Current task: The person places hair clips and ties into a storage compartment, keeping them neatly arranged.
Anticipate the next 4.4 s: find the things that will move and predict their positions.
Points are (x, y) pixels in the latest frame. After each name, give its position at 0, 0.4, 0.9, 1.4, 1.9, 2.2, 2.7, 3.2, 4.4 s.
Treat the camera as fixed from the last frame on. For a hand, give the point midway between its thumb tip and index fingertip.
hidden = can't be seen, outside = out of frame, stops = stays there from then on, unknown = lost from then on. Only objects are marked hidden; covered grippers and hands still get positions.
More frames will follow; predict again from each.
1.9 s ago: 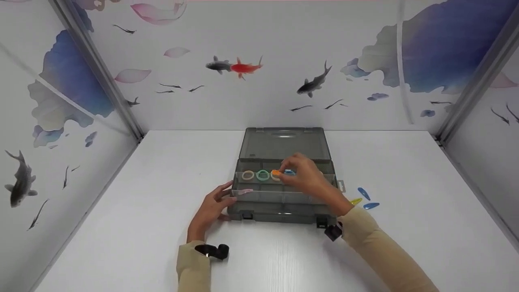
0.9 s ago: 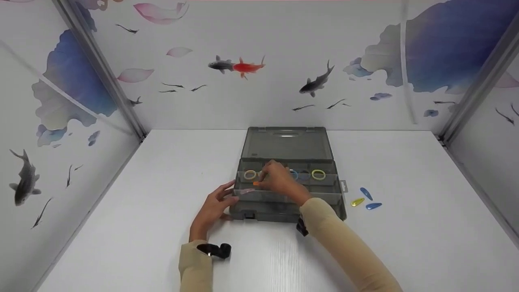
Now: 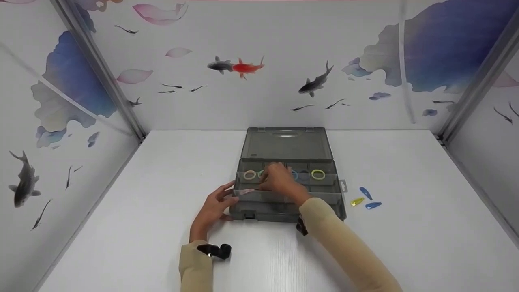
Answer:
right hand: (263, 187) (271, 177) (299, 183) (324, 172) (352, 165) (361, 171) (365, 187) (367, 190) (366, 193)

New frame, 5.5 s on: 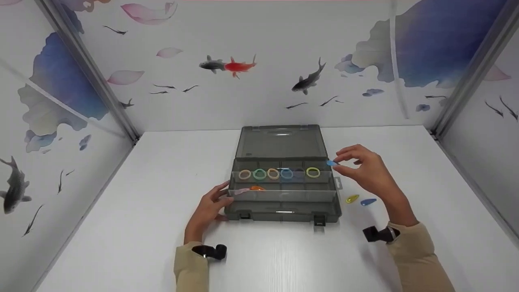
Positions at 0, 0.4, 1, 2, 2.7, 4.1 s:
blue hair clip: (332, 163) (318, 163) (282, 166) (268, 181) (271, 187) (275, 189)
right hand: (337, 166) (321, 166) (287, 168) (274, 183) (276, 188) (341, 173)

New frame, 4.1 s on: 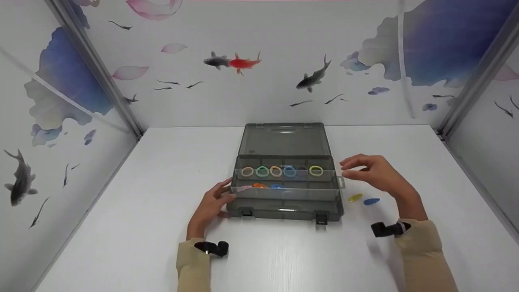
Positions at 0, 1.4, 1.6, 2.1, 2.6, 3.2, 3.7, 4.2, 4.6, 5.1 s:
yellow hair clip: (355, 197) (355, 198) (353, 198) (353, 197) (353, 198) (353, 197) (353, 193) (347, 178) (338, 170) (311, 167)
right hand: (344, 172) (356, 200) (356, 199) (356, 199) (357, 199) (358, 199) (358, 193) (353, 179) (342, 172) (315, 170)

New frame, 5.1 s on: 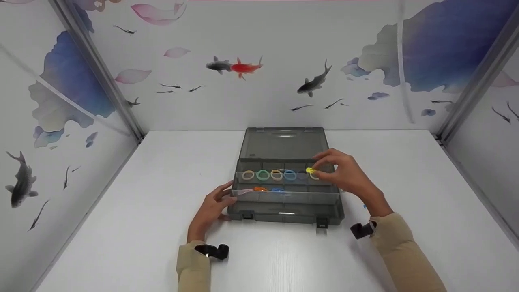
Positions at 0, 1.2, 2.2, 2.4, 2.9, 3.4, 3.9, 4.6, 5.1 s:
yellow hair clip: (312, 170) (294, 189) stops
blue hair clip: (367, 206) (367, 206) hidden hidden hidden (371, 204) (369, 204) (355, 195) (340, 183)
right hand: (316, 174) (299, 190) (333, 191) (344, 193) (364, 202) (370, 206) (369, 206) (358, 199) (345, 186)

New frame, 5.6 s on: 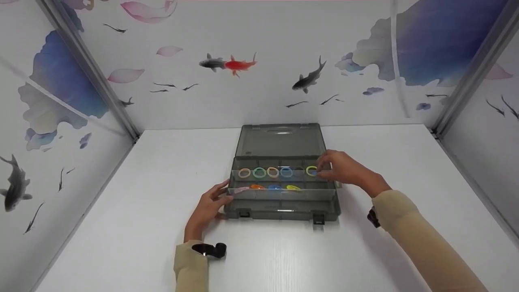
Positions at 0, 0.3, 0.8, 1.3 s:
blue hair clip: (314, 171) (309, 178) (306, 185) (306, 187)
right hand: (322, 176) (314, 180) (309, 187) (311, 189)

